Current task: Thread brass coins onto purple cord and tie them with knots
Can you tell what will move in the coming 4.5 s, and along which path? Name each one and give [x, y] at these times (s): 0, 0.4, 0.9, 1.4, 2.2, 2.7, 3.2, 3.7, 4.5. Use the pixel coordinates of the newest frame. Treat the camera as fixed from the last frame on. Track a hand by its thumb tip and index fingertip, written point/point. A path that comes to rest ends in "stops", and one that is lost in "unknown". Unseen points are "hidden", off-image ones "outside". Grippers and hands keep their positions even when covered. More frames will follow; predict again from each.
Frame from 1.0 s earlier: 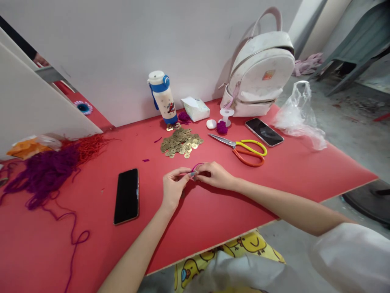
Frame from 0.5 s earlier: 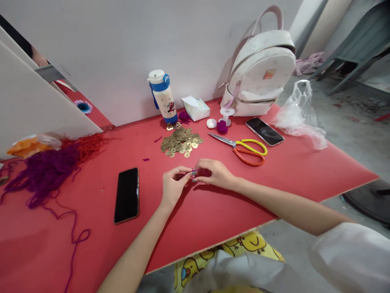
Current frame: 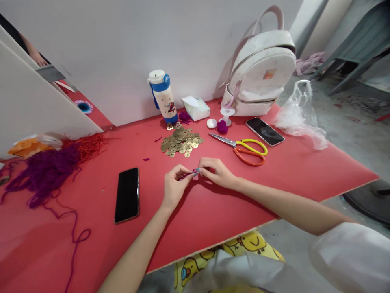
right hand: [197, 169]/[202, 177] [203, 161]/[208, 170] [196, 171]/[197, 170] [196, 173]/[194, 176] [196, 175]/[196, 180] [198, 167]/[202, 176] [195, 182]/[194, 186] [201, 165]/[199, 171] [198, 166]/[194, 167]

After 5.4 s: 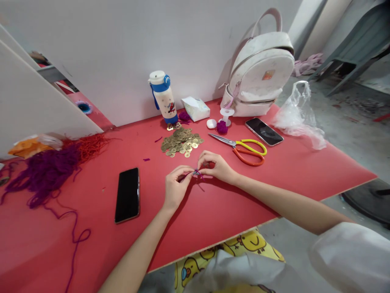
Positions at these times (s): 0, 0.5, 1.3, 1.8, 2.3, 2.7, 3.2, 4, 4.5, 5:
left hand: [193, 172]/[196, 174] [192, 172]/[194, 172] [195, 173]/[197, 175] [191, 171]/[192, 169] [191, 171]/[190, 168] [197, 174]/[197, 173] [195, 173]/[195, 171] [194, 171]/[190, 172] [194, 172]/[190, 176] [196, 176]/[197, 169]
right hand: [197, 171]/[199, 171] [196, 169]/[196, 170] [196, 173]/[199, 172] [199, 161]/[201, 162] [194, 174]/[195, 175] [197, 177]/[199, 179] [193, 176]/[200, 179] [198, 167]/[206, 179] [201, 166]/[209, 178] [203, 164]/[210, 176]

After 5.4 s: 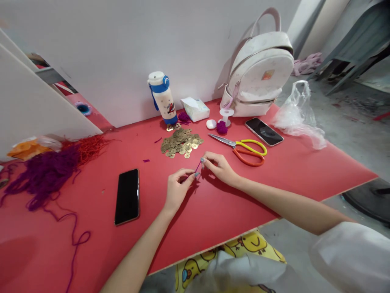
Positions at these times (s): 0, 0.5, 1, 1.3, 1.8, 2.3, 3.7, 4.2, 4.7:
left hand: [198, 174]/[198, 175] [193, 169]/[195, 174] [190, 170]/[192, 174] [197, 177]/[198, 180] [189, 170]/[190, 173] [193, 173]/[195, 174] [194, 173]/[197, 173] [192, 172]/[195, 172] [194, 174]/[197, 175]
right hand: [201, 159]/[205, 168] [198, 166]/[198, 168] [196, 173]/[193, 178] [197, 171]/[197, 174] [196, 175]/[198, 178] [198, 168]/[201, 175] [200, 168]/[200, 173] [197, 168]/[196, 168] [195, 173]/[197, 171]

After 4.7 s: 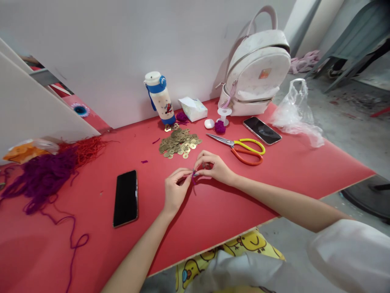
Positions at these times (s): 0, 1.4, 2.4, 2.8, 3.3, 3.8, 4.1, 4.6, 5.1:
right hand: [194, 173]/[195, 171] [197, 160]/[198, 166] [194, 180]/[197, 181] [191, 179]/[198, 178] [198, 164]/[206, 173] [193, 172]/[195, 170] [193, 175]/[193, 177] [194, 171]/[196, 175] [195, 174]/[195, 179]

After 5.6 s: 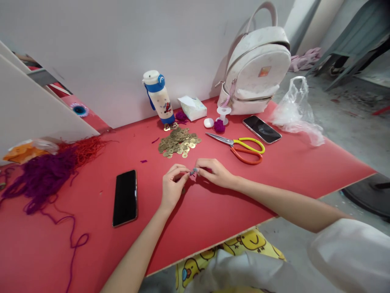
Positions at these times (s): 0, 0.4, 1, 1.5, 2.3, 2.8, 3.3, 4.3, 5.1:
right hand: [194, 170]/[199, 177] [193, 174]/[193, 180] [196, 171]/[194, 174] [196, 165]/[197, 168] [193, 171]/[194, 170] [195, 167]/[196, 169] [196, 165]/[194, 164] [193, 172]/[196, 176] [192, 172]/[198, 176]

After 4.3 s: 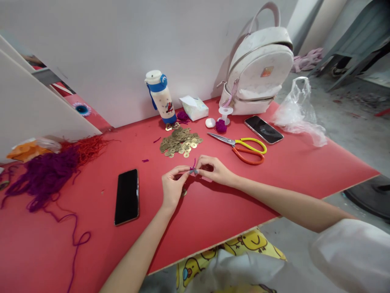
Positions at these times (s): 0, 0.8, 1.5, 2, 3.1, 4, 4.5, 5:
left hand: [191, 171]/[191, 169] [194, 173]/[193, 173] [196, 174]/[197, 172] [191, 171]/[191, 173] [191, 172]/[192, 175] [193, 175]/[191, 177] [194, 172]/[191, 176] [197, 175]/[196, 178]
right hand: [194, 171]/[197, 175] [193, 172]/[199, 175] [200, 159]/[201, 166] [194, 173]/[192, 178] [194, 174]/[194, 175] [195, 172]/[195, 175] [196, 171]/[195, 175] [197, 170]/[197, 176]

